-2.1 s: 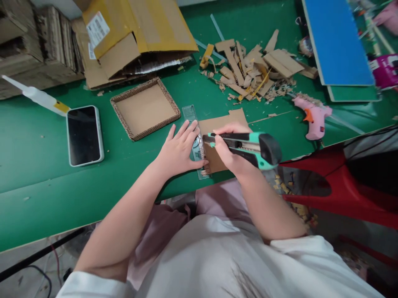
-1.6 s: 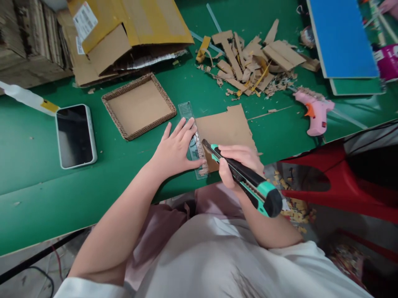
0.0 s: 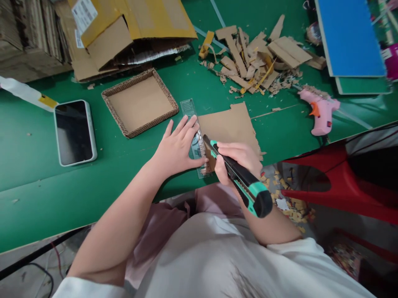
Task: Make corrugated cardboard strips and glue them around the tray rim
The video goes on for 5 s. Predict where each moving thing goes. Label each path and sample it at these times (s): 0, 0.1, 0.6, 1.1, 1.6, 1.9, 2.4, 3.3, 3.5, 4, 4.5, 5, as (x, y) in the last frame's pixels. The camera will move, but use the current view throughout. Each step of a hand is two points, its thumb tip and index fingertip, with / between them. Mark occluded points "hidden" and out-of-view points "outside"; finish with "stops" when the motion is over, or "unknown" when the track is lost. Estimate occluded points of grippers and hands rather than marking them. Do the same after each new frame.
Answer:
black and green utility knife: (241, 177) (241, 178) (236, 179) (236, 185) (234, 187) (234, 187) (239, 189) (239, 190) (238, 185) (241, 190) (245, 197) (254, 195)
right hand: (216, 156)/(216, 152) (216, 157)/(217, 153) (216, 160)/(216, 156) (217, 167)/(218, 163) (218, 170)/(219, 167) (217, 168)/(216, 164) (220, 172)/(222, 167) (220, 170)/(220, 166) (219, 167)/(218, 164) (220, 169)/(220, 165) (225, 177)/(224, 173) (227, 170)/(229, 168)

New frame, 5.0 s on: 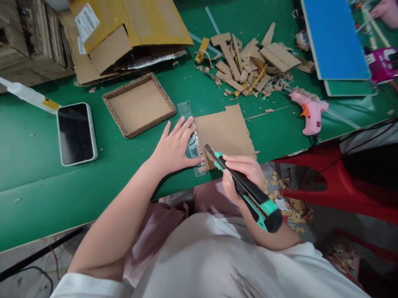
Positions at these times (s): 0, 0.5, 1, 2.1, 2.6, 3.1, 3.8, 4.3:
black and green utility knife: (246, 190) (238, 185) (238, 192) (237, 192) (242, 197) (235, 195) (242, 192) (243, 196)
right hand: (222, 167)/(223, 164) (219, 166)/(219, 163) (218, 171)/(217, 168) (216, 173)/(217, 168) (220, 175)/(220, 172) (218, 174)/(216, 171) (223, 173)/(224, 168) (222, 175)/(222, 171)

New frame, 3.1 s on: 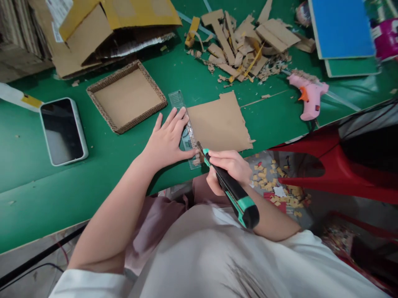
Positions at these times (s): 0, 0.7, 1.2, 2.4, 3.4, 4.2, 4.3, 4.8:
black and green utility knife: (229, 187) (236, 183) (237, 187) (235, 189) (236, 192) (233, 192) (233, 192) (238, 193)
right hand: (212, 166)/(209, 163) (217, 165)/(217, 160) (216, 167)/(215, 163) (215, 168)/(213, 163) (216, 171)/(214, 166) (213, 171)/(211, 167) (212, 170)/(210, 166) (215, 173)/(215, 169)

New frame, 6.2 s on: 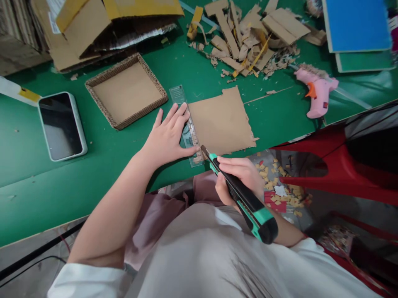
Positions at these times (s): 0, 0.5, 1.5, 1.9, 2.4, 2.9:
black and green utility knife: (241, 195) (242, 198) (245, 202) (238, 201) (239, 205) (243, 206)

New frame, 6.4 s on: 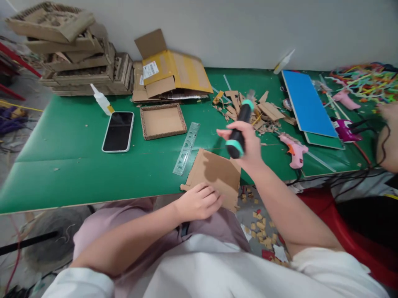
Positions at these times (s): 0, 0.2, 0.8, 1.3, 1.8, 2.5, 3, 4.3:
black and green utility knife: (242, 126) (202, 132) (236, 122) (235, 128) (219, 151) (204, 157) (200, 155) (213, 154)
clear plastic stencil ruler: (186, 148) (187, 149) (206, 133) stops
flat brown cardboard sheet: (213, 180) (209, 182) (192, 173) (198, 176) (201, 178) stops
left hand: (216, 201)/(223, 197) (210, 204)/(213, 202) (173, 186)/(186, 191) (209, 201)/(207, 169) (203, 207)/(208, 173) (202, 188)/(209, 173) (202, 190)/(208, 173) (201, 205)/(210, 173)
right hand: (223, 139)/(225, 127) (201, 146)/(191, 135) (224, 140)/(221, 125) (225, 152)/(218, 146) (217, 160)/(218, 152) (203, 159)/(208, 156) (201, 158)/(209, 156) (212, 157)/(219, 153)

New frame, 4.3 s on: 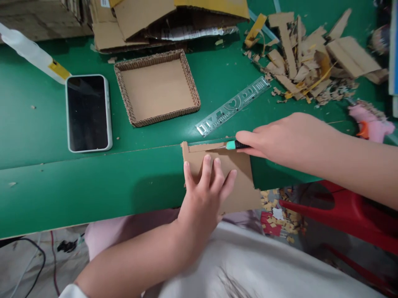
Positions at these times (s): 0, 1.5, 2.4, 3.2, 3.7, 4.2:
black and green utility knife: (240, 144) (281, 141) hidden (280, 142) (287, 143) (230, 148)
left hand: (221, 210)/(235, 172) (222, 213)/(234, 173) (255, 218)/(238, 171) (260, 207)/(254, 165) (262, 208)/(255, 162) (225, 194)/(237, 173)
right hand: (240, 150)/(249, 142) (278, 145)/(290, 140) unknown

